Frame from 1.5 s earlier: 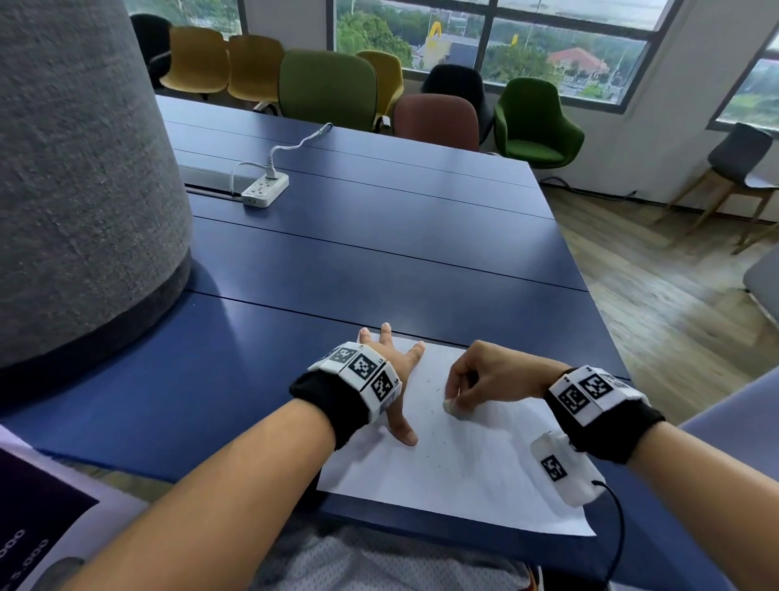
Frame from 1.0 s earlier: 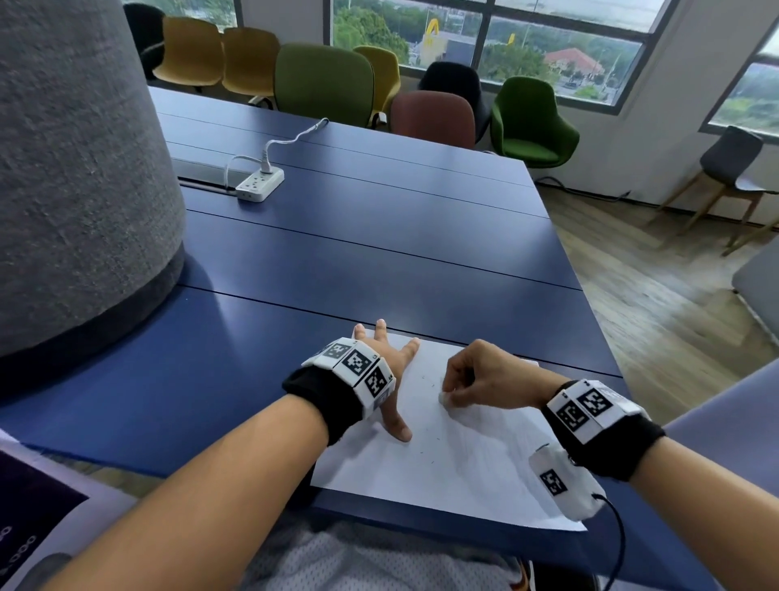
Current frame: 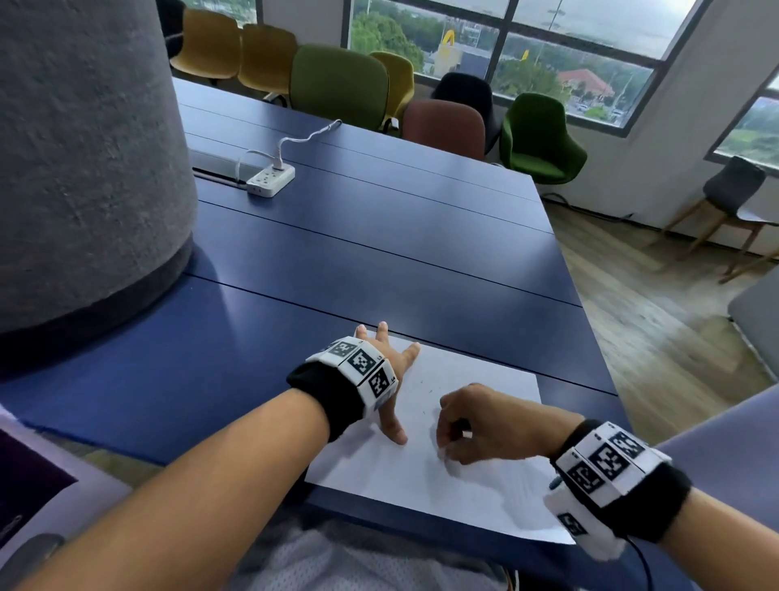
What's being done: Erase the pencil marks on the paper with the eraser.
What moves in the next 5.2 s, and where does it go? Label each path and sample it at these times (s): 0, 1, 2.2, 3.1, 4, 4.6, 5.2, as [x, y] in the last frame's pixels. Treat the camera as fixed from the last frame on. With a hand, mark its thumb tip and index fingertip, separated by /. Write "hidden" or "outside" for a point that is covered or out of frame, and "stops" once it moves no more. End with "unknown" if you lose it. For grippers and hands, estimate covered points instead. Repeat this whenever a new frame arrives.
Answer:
small white eraser: [442, 453] [444, 444] [445, 368] [460, 424] [505, 471] stops
left hand: [399, 445]/[413, 342] [399, 443]/[413, 341] [398, 444]/[414, 343] [396, 445]/[415, 343] [496, 551]/[482, 453] [457, 517]/[437, 426] [494, 452]/[482, 390]
right hand: [452, 452]/[444, 451] [450, 444]/[446, 439] [443, 370]/[450, 371] [460, 422]/[465, 422] [501, 469]/[486, 422] [500, 470]/[501, 451] [499, 474]/[483, 441]

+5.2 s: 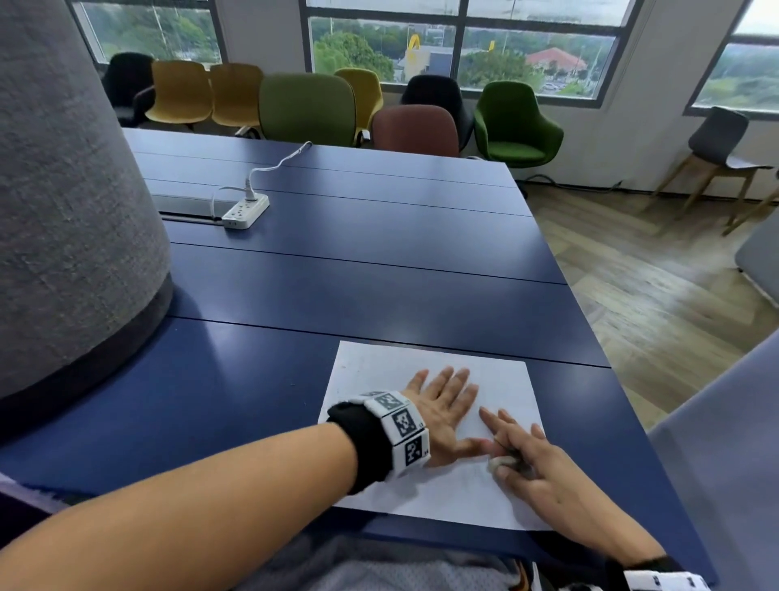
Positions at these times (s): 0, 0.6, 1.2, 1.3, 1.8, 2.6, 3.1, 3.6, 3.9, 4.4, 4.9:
small white eraser: [504, 462] [502, 463] [503, 463] [502, 462] [506, 436] [443, 373] [436, 382] [450, 367] [452, 368] [447, 399] [443, 402]
left hand: [487, 444]/[471, 383] [458, 452]/[441, 387] [403, 398]/[376, 343] [428, 429]/[422, 370] [430, 445]/[428, 359] [423, 453]/[423, 356] stops
right hand: [494, 464]/[473, 434] [495, 465]/[495, 450] [495, 466]/[494, 457] [492, 464]/[492, 458] [494, 445]/[491, 443] [444, 373]/[443, 372] [440, 379]/[438, 378] [451, 367]/[452, 364] [454, 366]/[453, 363] [451, 398]/[447, 396] [447, 401]/[443, 400]

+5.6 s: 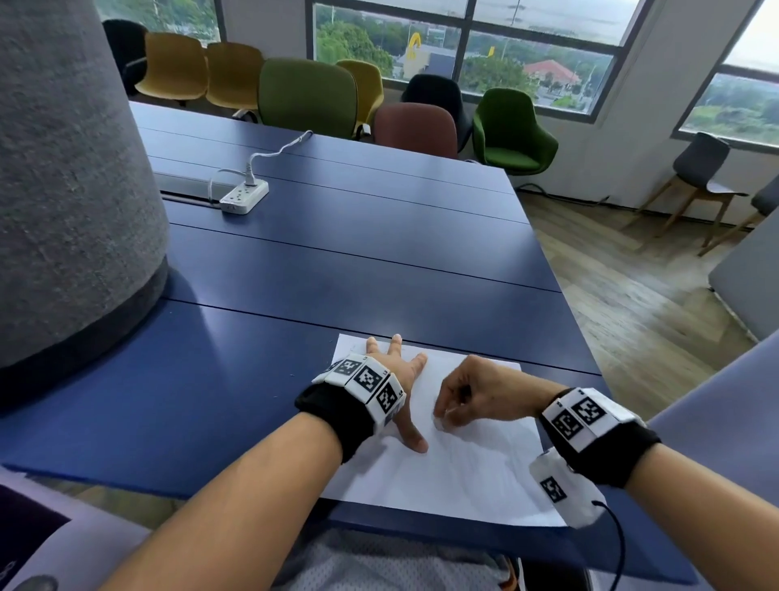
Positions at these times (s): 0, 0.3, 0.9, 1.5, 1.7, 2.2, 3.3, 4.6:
small white eraser: [439, 423] [442, 439] [446, 468] [427, 466] [430, 476] [446, 468] [442, 424] [449, 389]
right hand: [446, 423]/[438, 419] [449, 441]/[442, 438] [452, 468]/[443, 462] [432, 467]/[422, 459] [434, 477]/[424, 470] [451, 468]/[441, 462] [446, 425]/[440, 422] [448, 390]/[451, 386]

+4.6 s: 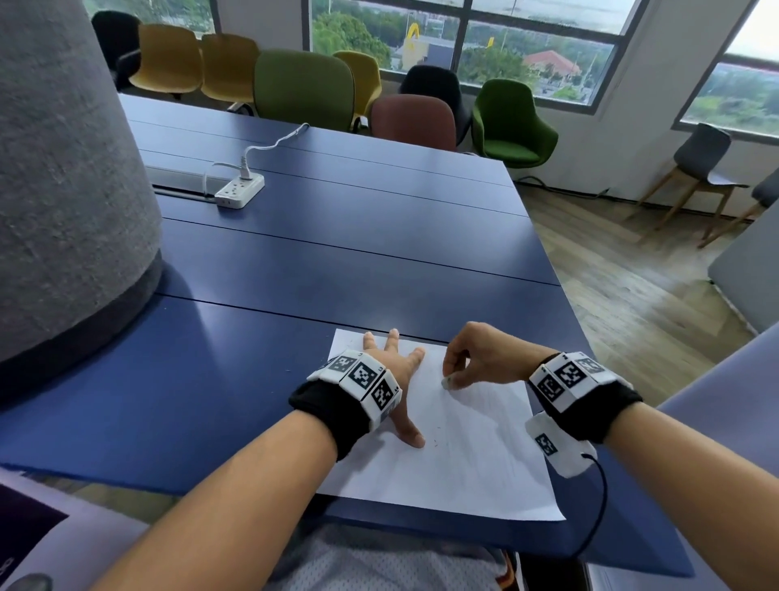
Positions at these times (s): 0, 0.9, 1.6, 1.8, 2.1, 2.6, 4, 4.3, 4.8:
small white eraser: [447, 384] [456, 393] [448, 420] [445, 421] [447, 429] [461, 482] [455, 416] [458, 414] [469, 452]
right hand: [446, 384]/[449, 380] [457, 394]/[460, 391] [450, 423]/[450, 418] [446, 425]/[448, 418] [451, 434]/[450, 429] [464, 483]/[455, 474] [462, 417]/[455, 411] [463, 416]/[456, 409] [474, 454]/[464, 449]

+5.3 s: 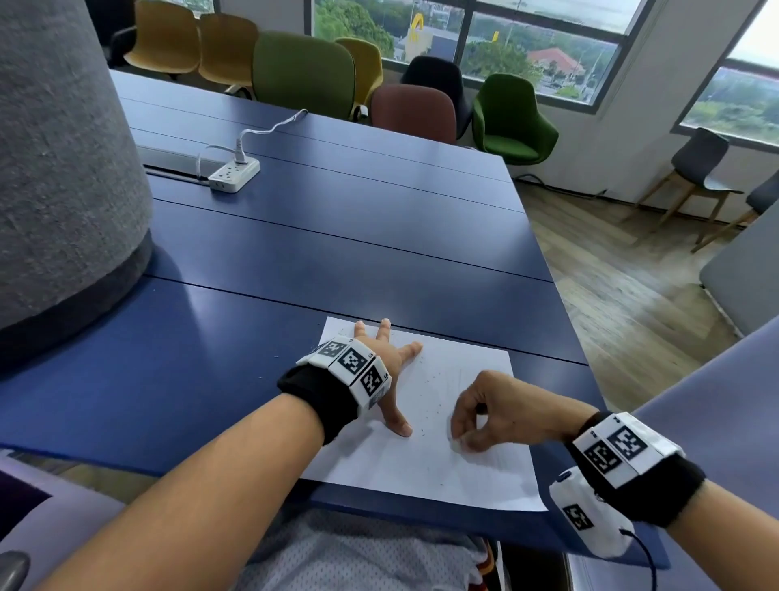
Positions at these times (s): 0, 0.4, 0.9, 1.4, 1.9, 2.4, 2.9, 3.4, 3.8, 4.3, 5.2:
small white eraser: [460, 444] [458, 454] [448, 370] [451, 389] [453, 369] [453, 383] [457, 423] [456, 410] [460, 449] [449, 436] [463, 370]
right hand: [466, 448]/[457, 443] [463, 456]/[456, 449] [449, 374]/[450, 370] [455, 391]/[453, 384] [455, 370]/[455, 366] [455, 385]/[453, 380] [461, 425]/[453, 417] [457, 414]/[453, 408] [467, 450]/[456, 443] [455, 440]/[446, 434] [469, 370]/[464, 367]

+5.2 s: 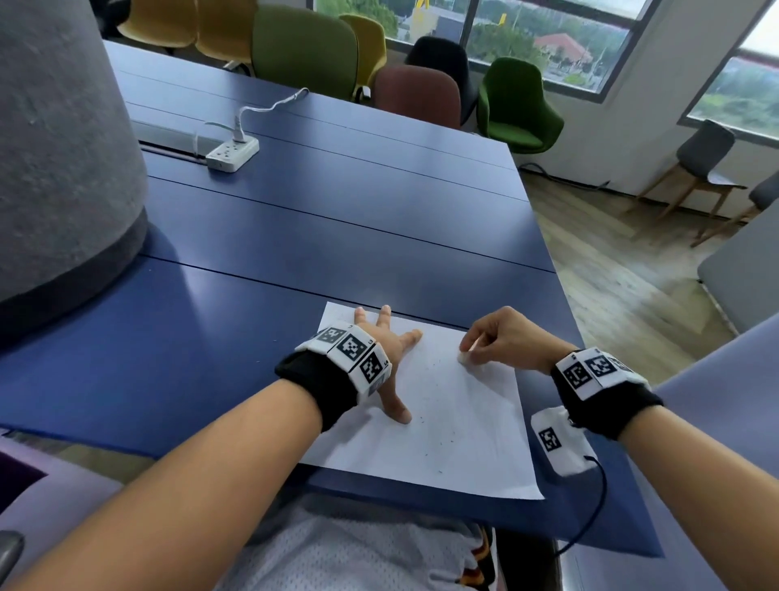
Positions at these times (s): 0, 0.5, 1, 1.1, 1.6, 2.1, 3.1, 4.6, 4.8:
small white eraser: [464, 358] [462, 375] [464, 372] [465, 398] [463, 399] [463, 420] [495, 459] stops
left hand: [404, 424]/[417, 326] [404, 424]/[417, 326] [403, 423]/[417, 327] [404, 424]/[417, 326] [403, 424]/[418, 326] [403, 423]/[417, 326] [432, 414]/[415, 348] [448, 491]/[445, 404] [427, 419]/[401, 346]
right hand: [470, 359]/[464, 355] [469, 375]/[462, 374] [470, 374]/[463, 373] [471, 398]/[463, 397] [467, 401]/[462, 398] [472, 424]/[462, 422] [485, 471]/[488, 461] [478, 466]/[491, 460] [477, 466]/[489, 456]

